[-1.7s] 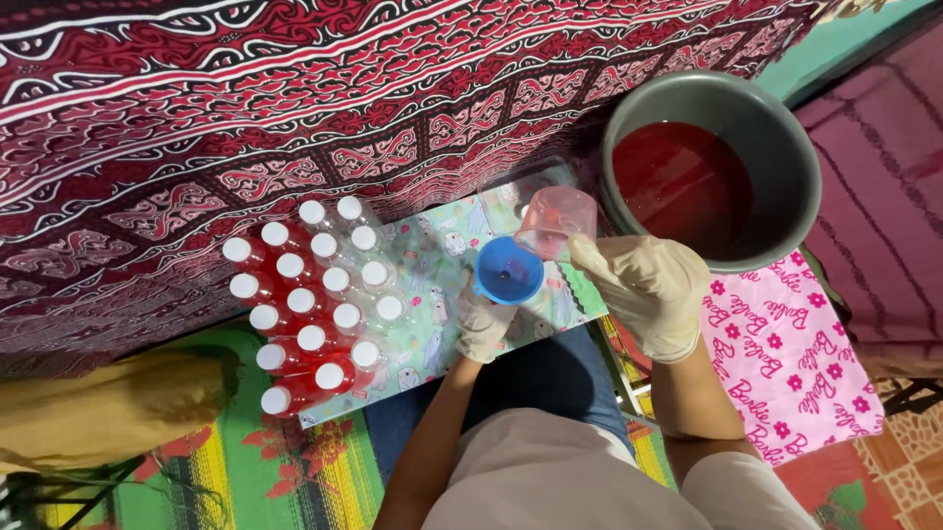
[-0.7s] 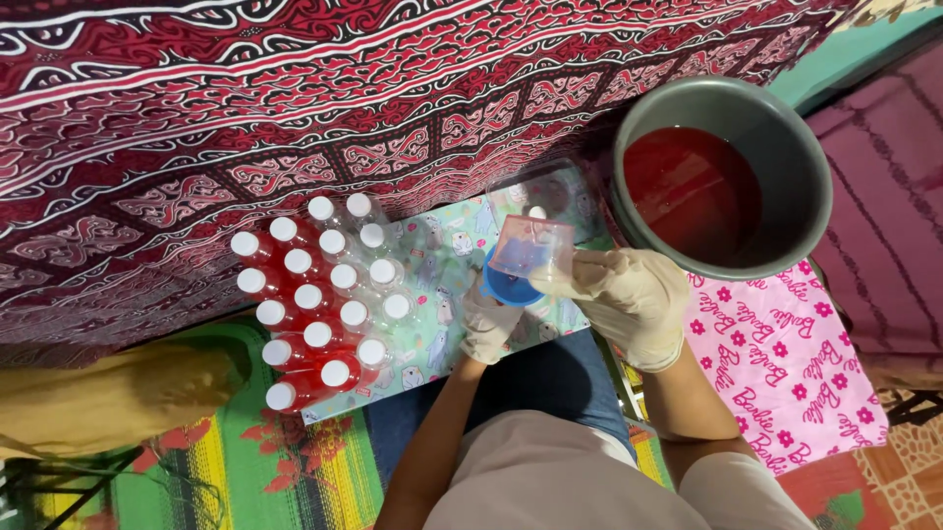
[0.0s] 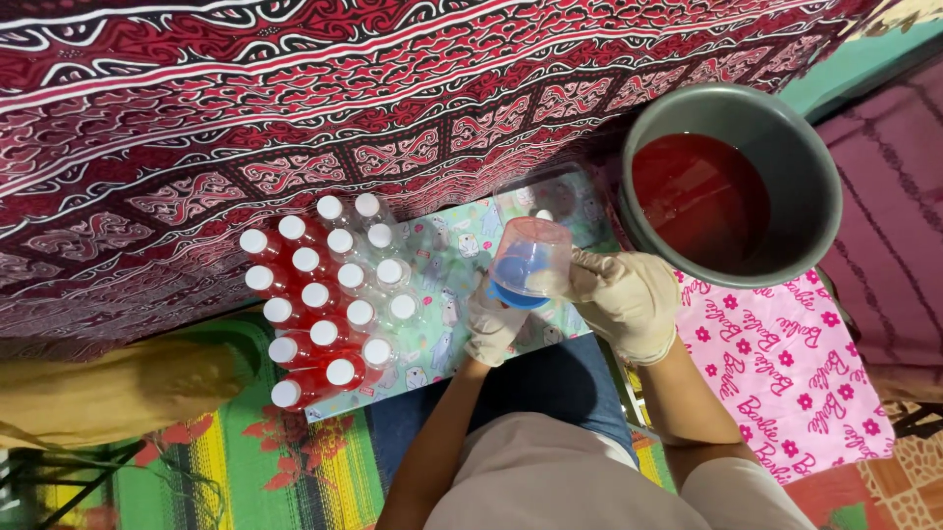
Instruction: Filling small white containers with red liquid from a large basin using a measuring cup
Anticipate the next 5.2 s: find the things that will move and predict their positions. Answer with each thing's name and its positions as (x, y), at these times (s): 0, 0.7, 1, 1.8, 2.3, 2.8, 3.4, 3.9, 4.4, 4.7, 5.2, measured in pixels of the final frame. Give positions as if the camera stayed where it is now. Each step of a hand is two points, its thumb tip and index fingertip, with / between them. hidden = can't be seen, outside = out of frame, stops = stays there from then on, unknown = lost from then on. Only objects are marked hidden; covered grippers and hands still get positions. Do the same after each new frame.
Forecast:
left hand: (530, 280)/(500, 266) (533, 285)/(506, 267) (533, 269)/(508, 264) (546, 284)/(522, 275) (540, 286)/(519, 273) (539, 283)/(512, 264) (540, 281)/(512, 269) (533, 271)/(511, 268) (524, 261)/(501, 259) (548, 285)/(509, 250) (545, 298)/(488, 258)
right hand: (567, 283)/(576, 276) (567, 259)/(594, 259) (599, 248)/(598, 263) (598, 251)/(600, 267) (592, 249)/(601, 266) (597, 251)/(602, 278) (585, 256)/(609, 282) (552, 258)/(579, 287) (535, 266)/(576, 297) (576, 253)/(588, 291) (656, 232)/(587, 228)

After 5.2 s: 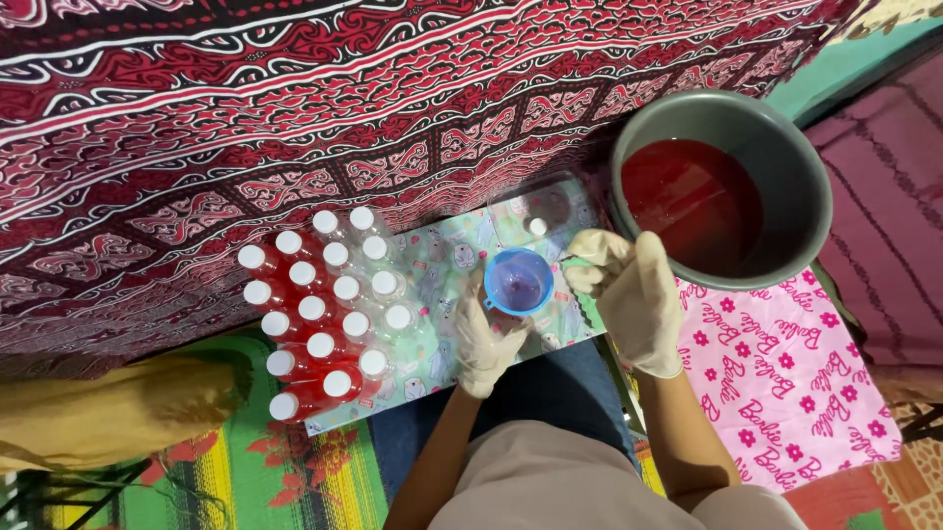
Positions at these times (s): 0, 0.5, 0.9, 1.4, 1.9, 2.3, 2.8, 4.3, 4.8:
left hand: (537, 306)/(479, 268) (586, 414)/(578, 374) (587, 396)/(575, 388) (560, 373)/(558, 393) (577, 395)/(538, 400) (542, 377)/(529, 393) (550, 369)/(538, 386) (493, 300)/(498, 300) (488, 293)/(492, 288)
right hand: (640, 238)/(573, 236) (697, 279)/(632, 199) (633, 287)/(635, 216) (578, 308)/(564, 235) (533, 321)/(580, 234) (512, 314)/(596, 235) (621, 336)/(639, 230) (537, 284)/(557, 292) (547, 294)/(556, 298)

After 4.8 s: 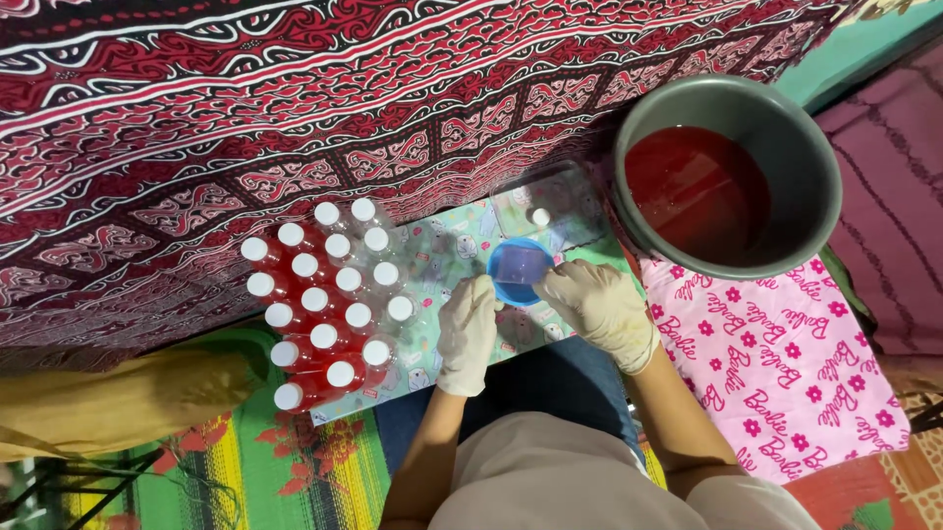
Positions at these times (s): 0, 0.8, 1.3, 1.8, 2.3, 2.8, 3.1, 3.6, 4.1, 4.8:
clear plastic measuring cup: (520, 266) (523, 273) (518, 266) (517, 264) (522, 263) (521, 263) (522, 264) (531, 247) (683, 118) (684, 137)
left hand: (487, 284)/(491, 279) (485, 287)/(494, 287) (489, 289)/(497, 290) (486, 272)/(481, 301) (479, 271)/(476, 293) (476, 275)/(477, 276) (471, 281)/(470, 274) (489, 302)/(474, 278) (530, 303)/(498, 269) (522, 292)/(498, 271)
right hand: (545, 285)/(554, 289) (537, 290)/(553, 288) (525, 302)/(538, 294) (543, 287)/(540, 284) (552, 279)/(557, 290) (553, 280)/(565, 293) (552, 279)/(564, 293) (553, 257)/(561, 277) (676, 141)/(688, 156) (681, 144)/(694, 152)

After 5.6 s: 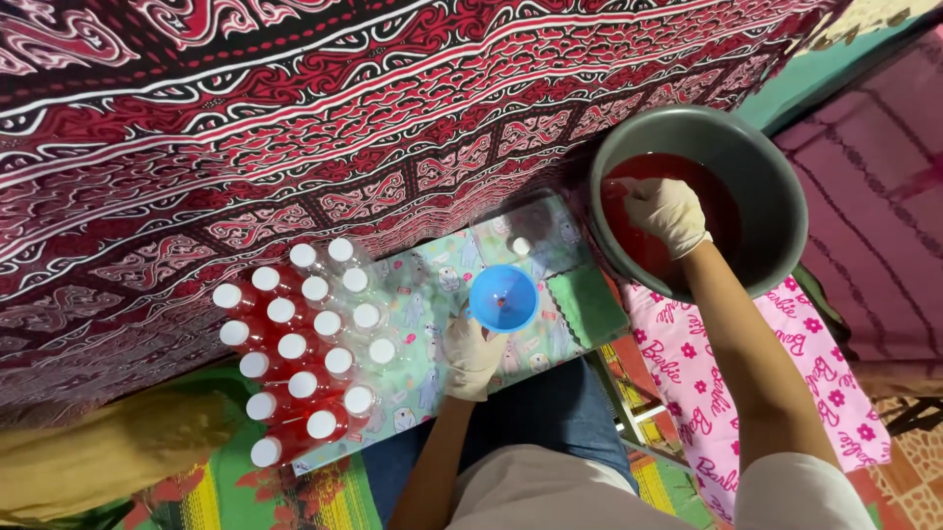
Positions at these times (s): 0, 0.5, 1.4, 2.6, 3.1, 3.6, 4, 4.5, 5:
clear plastic measuring cup: (625, 197) (670, 179) (654, 189) (655, 175) (665, 166) (670, 161) (673, 171) (624, 199) (568, 224)
right hand: (623, 197)/(631, 201) (677, 182)/(684, 191) (669, 194)/(667, 198) (661, 186)/(663, 195) (680, 181)/(678, 189) (674, 175)/(678, 184) (674, 181)/(683, 192) (630, 214)/(633, 221) (579, 238)/(584, 250)

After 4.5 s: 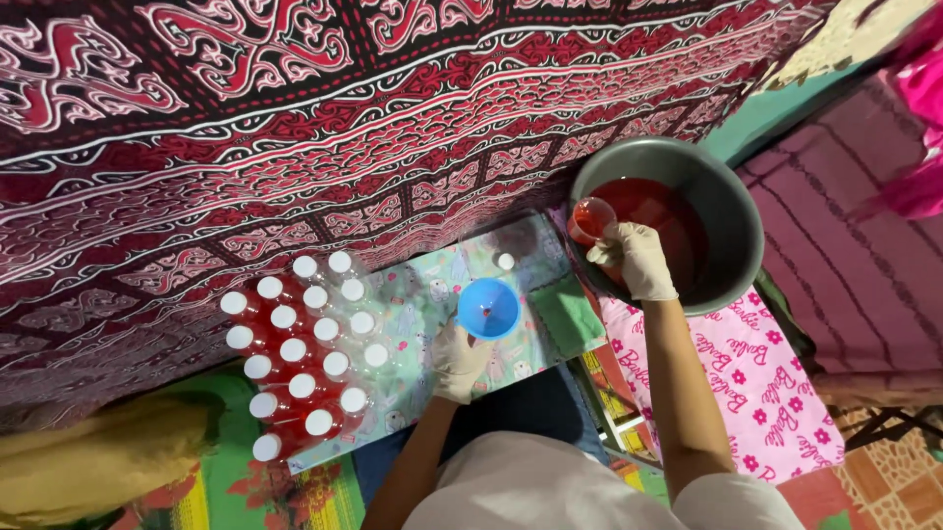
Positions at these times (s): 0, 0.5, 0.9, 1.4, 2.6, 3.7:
clear plastic measuring cup: (592, 221) (541, 242) (509, 272) (506, 278) (500, 296) (498, 290)
right hand: (597, 233)/(600, 240) (550, 255)/(554, 265) (530, 290)/(532, 300) (524, 294)/(528, 308) (517, 309)/(520, 328) (515, 298)/(537, 329)

